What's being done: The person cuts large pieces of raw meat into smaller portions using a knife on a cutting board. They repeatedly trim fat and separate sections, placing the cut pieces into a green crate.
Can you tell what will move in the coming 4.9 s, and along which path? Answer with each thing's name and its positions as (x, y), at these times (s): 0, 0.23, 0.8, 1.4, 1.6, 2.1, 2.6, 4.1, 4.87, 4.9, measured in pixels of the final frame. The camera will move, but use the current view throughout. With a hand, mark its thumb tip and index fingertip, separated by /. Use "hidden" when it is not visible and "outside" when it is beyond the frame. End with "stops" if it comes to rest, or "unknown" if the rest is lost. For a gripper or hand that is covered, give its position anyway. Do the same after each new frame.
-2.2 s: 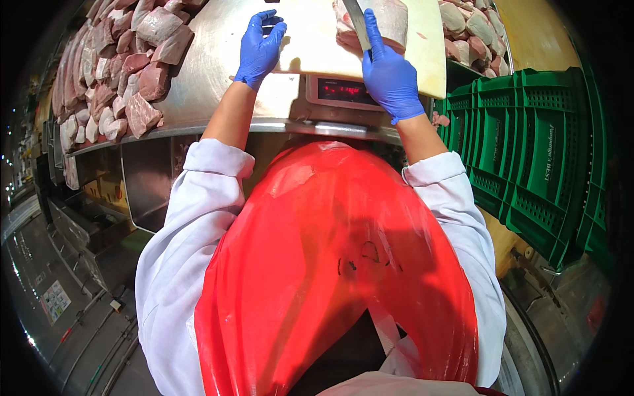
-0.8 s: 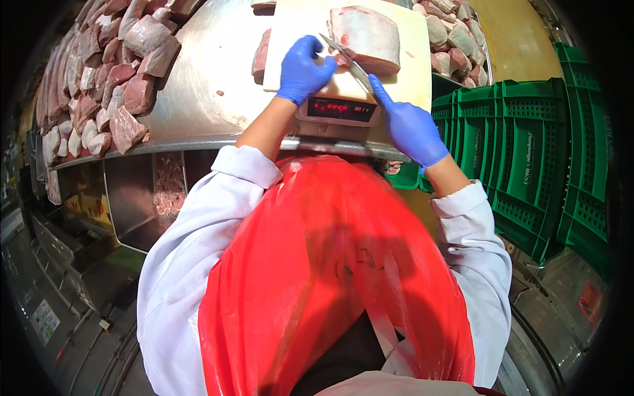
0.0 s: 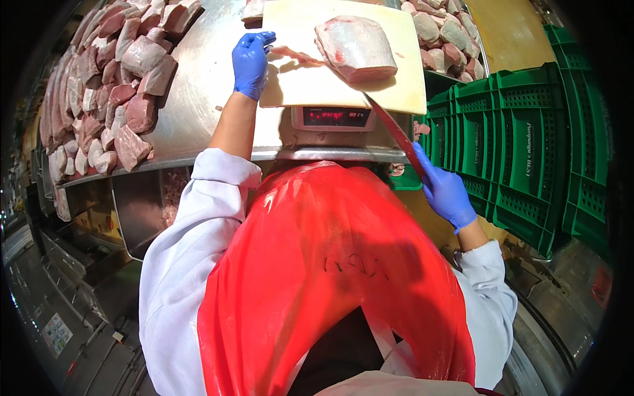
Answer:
large knife with black handle: (409, 151) (411, 113) (382, 128) (403, 50) (366, 51) (348, 67) (425, 99) (417, 99) (400, 43) (402, 42)
bunch of thin meat and fat trimmings: (287, 52) (314, 53) (276, 53) hidden hidden hidden hidden (311, 84) hidden hidden
left hand: (262, 37)/(267, 36) (302, 44)/(301, 42) (275, 50)/(269, 52) (317, 55)/(313, 56) (269, 52)/(271, 46) (256, 71)/(251, 65) (290, 90)/(282, 79) (300, 91)/(298, 85) (337, 45)/(327, 45) (337, 52)/(327, 50)
right hand: (428, 179)/(418, 143) (409, 135)/(425, 97) (408, 162)/(393, 123) (396, 53)/(404, 33) (372, 75)/(376, 36) (388, 84)/(353, 61) (451, 125)/(437, 96) (462, 117)/(429, 98) (391, 44)/(411, 27) (396, 42)/(414, 25)

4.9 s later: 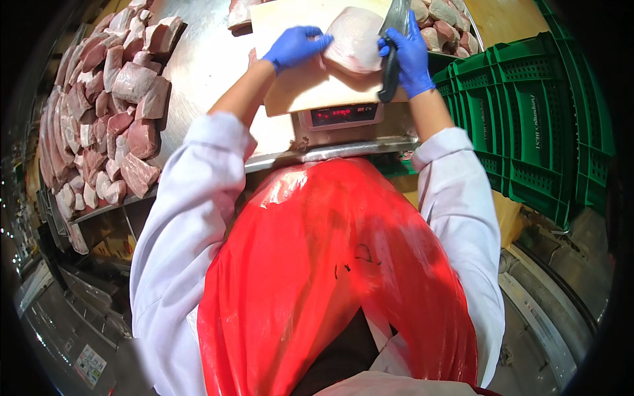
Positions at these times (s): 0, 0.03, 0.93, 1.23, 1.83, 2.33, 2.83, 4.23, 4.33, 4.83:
large knife with black handle: (394, 30) (396, 28) (418, 97) (358, 56) (435, 108) (373, 78) (370, 41) (384, 122) (393, 123) (345, 75)
large fat-covered meat chunk: (355, 41) (356, 41) (350, 45) (350, 45) (350, 45) (352, 45) (365, 53) stops
bunch of thin meat and fat trimmings: hidden hidden hidden hidden (295, 72) (317, 18) (277, 64) (324, 77) (321, 76) (330, 76)
left hand: (331, 41)/(320, 42) (333, 49)/(321, 47) (328, 85)/(329, 76) (325, 83)/(327, 79) (285, 69)/(284, 66) (323, 2)/(323, 2) (275, 53)/(275, 49) (318, 82)/(310, 79) (315, 79)/(307, 72) (328, 80)/(321, 76)
right hand: (385, 32)/(402, 11) (390, 29)/(404, 9) (425, 122)/(428, 85) (369, 78)/(365, 40) (479, 139)/(446, 111) (362, 85)/(393, 60) (376, 62)/(374, 22) (416, 167)/(397, 128) (416, 164)/(402, 122) (374, 115)/(353, 78)

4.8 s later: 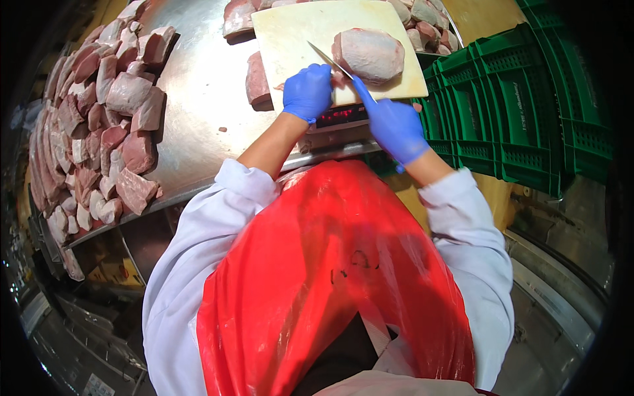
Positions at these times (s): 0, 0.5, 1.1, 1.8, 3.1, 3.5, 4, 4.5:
large knife with black handle: (350, 76) (443, 159) (469, 173) (407, 23) (418, 127) (338, 70) (402, 128) (452, 136)
bunch of thin meat and fat trimmings: (334, 78) (388, 82) (447, 93) hidden hidden hidden hidden hidden
small fat scrap: hidden hidden hidden hidden hidden (325, 81) (284, 71) hidden
left hand: (332, 82)/(324, 78) (336, 92)/(339, 86) (448, 104)/(447, 84) (316, 64)/(309, 53) (334, 78)/(319, 78) (327, 79)/(322, 84) (283, 71)/(281, 72) (419, 65)/(432, 57)
right hand: (378, 113)/(358, 79) (444, 186)/(456, 157) (459, 184)/(480, 170) (403, 28)/(401, 18) (427, 156)/(429, 124) (364, 106)/(352, 72) (440, 163)/(417, 129) (445, 158)/(464, 132)

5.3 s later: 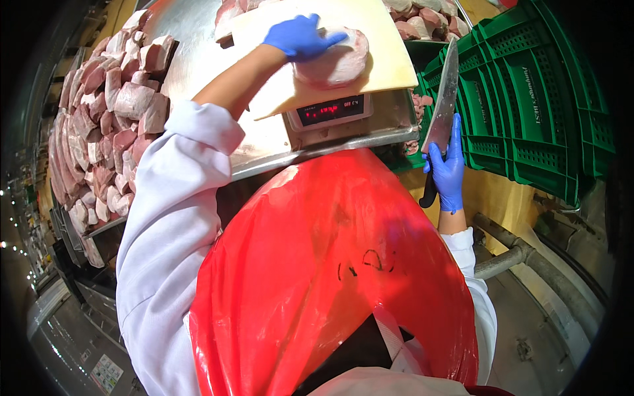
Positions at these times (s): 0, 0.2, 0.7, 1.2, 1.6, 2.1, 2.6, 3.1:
large knife with black handle: (439, 129) (430, 121) (323, 58) (316, 54) (333, 124) (357, 88) (328, 46) (312, 114)
left hand: (345, 41)/(312, 22) (254, 13)/(242, 3) (216, 44)/(222, 31) (211, 53)/(224, 39) (230, 43)/(239, 35) (300, 59)/(295, 57) (300, 59)/(301, 58) (277, 52)/(279, 53)
right hand: (433, 144)/(456, 116) (422, 141)/(436, 114) (330, 74)/(331, 32) (323, 75)/(324, 34) (343, 165)/(344, 130) (350, 125)/(372, 90) (322, 67)/(348, 30) (320, 170)/(324, 120)

